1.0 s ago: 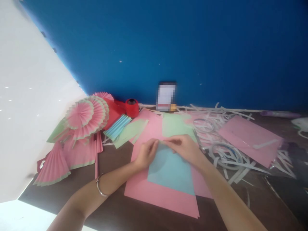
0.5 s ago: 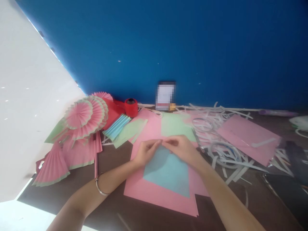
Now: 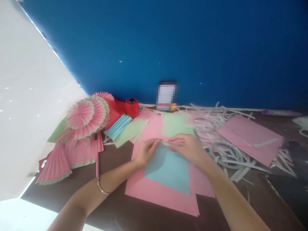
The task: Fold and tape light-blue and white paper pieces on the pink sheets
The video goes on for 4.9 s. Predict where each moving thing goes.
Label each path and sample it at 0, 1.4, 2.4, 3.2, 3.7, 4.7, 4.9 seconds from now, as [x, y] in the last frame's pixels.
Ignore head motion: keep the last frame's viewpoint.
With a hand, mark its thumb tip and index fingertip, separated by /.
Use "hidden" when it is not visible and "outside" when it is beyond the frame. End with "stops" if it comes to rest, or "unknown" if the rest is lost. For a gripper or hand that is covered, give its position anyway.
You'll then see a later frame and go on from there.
light-blue paper square: [168, 169] [166, 169] [166, 166] [172, 179] [172, 181] [170, 176] [169, 177]
pale green-white paper strip: [166, 144] [167, 144] [167, 141] [167, 153] [167, 154] [164, 148] [164, 148]
left hand: [160, 140]/[165, 142] [162, 143]/[162, 141] [160, 140]/[159, 137] [166, 156]/[168, 151] [167, 156]/[168, 157] [163, 150]/[163, 149] [162, 151]/[164, 149]
right hand: [166, 143]/[167, 141] [170, 145]/[169, 145] [175, 141]/[174, 146] [174, 147]/[174, 156] [170, 151]/[169, 154] [176, 141]/[174, 144] [175, 142]/[174, 146]

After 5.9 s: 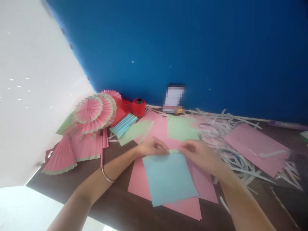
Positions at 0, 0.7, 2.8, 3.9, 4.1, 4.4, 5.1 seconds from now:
light-blue paper square: [169, 179] [169, 184] [174, 182] [186, 196] [188, 198] [191, 200] [194, 186]
pale green-white paper strip: [167, 152] [164, 157] [170, 153] [193, 163] [196, 163] [196, 162] [203, 157]
left hand: [170, 154]/[169, 152] [172, 157]/[171, 155] [165, 148]/[165, 149] [164, 157]/[165, 145] [163, 157]/[165, 145] [164, 158]/[167, 147] [140, 141]/[137, 139]

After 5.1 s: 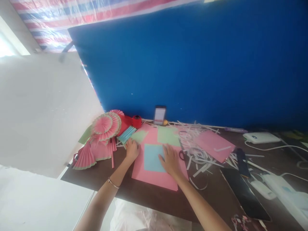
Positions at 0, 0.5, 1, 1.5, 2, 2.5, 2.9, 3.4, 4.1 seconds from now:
pale green-white paper strip: [140, 139] [141, 145] [152, 151] [155, 152] [154, 153] [156, 152] [153, 153] stops
left hand: [139, 145]/[137, 143] [140, 146]/[141, 147] [150, 153]/[150, 149] [151, 153]/[151, 157] [150, 154]/[152, 156] [150, 154]/[151, 158] [149, 155]/[150, 158] [148, 159]/[150, 161] [148, 160]/[150, 161]
right hand: [161, 154]/[163, 145] [165, 156]/[164, 150] [157, 154]/[152, 151] [159, 153]/[154, 151] [153, 156]/[151, 154] [153, 157]/[149, 156] stops

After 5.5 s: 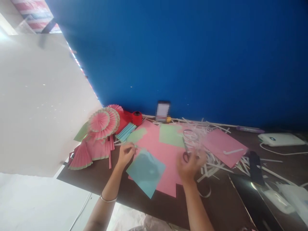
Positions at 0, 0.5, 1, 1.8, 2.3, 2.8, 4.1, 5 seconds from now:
light-blue paper square: [146, 172] [146, 172] [155, 171] [155, 170] [155, 171] [155, 172] [155, 164] [154, 163]
pale green-white paper strip: [134, 160] [137, 166] [139, 171] [141, 178] [142, 179] [142, 179] [153, 178] [153, 177]
pale green-white paper strip: [136, 149] [173, 169] [183, 172] [183, 171] [182, 171] [183, 173] [153, 145] [152, 145]
left hand: [135, 147]/[136, 154] [156, 167]/[160, 160] [158, 164]/[158, 154] [157, 157]/[154, 149] [156, 157]/[156, 150] [155, 157]/[156, 150] [148, 145]/[151, 144] [148, 145]/[152, 144]
right hand: [179, 153]/[193, 148] [173, 161]/[172, 161] [177, 160]/[177, 165] [174, 159]/[175, 165] [172, 159]/[174, 165] [173, 160]/[174, 166] [152, 144]/[154, 148] [150, 144]/[152, 147]

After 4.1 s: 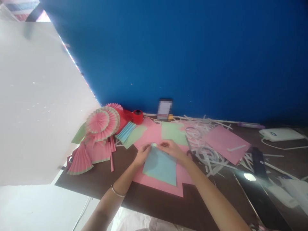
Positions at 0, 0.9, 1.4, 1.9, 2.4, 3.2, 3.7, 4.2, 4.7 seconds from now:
pale green-white paper strip: [159, 180] [158, 178] [157, 180] [156, 177] [156, 178] [158, 178] [155, 180] [157, 181] [162, 170]
left hand: [152, 146]/[155, 144] [151, 146]/[155, 144] [152, 145]/[156, 145] [150, 144]/[154, 144] [150, 144]/[154, 144] [151, 144]/[153, 144] [150, 144]/[152, 144] [154, 147]/[153, 143] [155, 151]/[156, 150]
right hand: [157, 145]/[158, 149] [154, 144]/[156, 148] [154, 145]/[156, 149] [154, 145]/[155, 146] [154, 146]/[155, 146] [155, 147]/[155, 142] [158, 147]/[156, 144] [157, 147]/[157, 150] [165, 150]/[162, 151]

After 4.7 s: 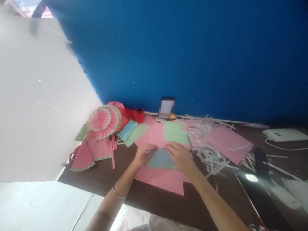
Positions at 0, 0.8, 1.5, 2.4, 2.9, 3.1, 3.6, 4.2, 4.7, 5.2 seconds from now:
light-blue paper square: [162, 159] [170, 146] [176, 139] [167, 137] [167, 139] [168, 138] [165, 137] [161, 136] [170, 138] [175, 145]
left hand: [156, 150]/[157, 148] [166, 152]/[168, 150] [170, 143]/[173, 141] [163, 138]/[164, 136] [162, 136]/[161, 133] [161, 134]/[160, 131] [156, 130]/[156, 128] [159, 131]/[159, 130] [168, 139]/[167, 136] [172, 156]/[175, 140]
right hand: [167, 149]/[163, 149] [177, 154]/[170, 147] [175, 155]/[168, 149] [173, 159]/[166, 157] [173, 161]/[163, 159] [173, 161]/[163, 158] [175, 161]/[166, 159] [175, 157]/[170, 152] [173, 146]/[179, 136] [173, 151]/[180, 137]

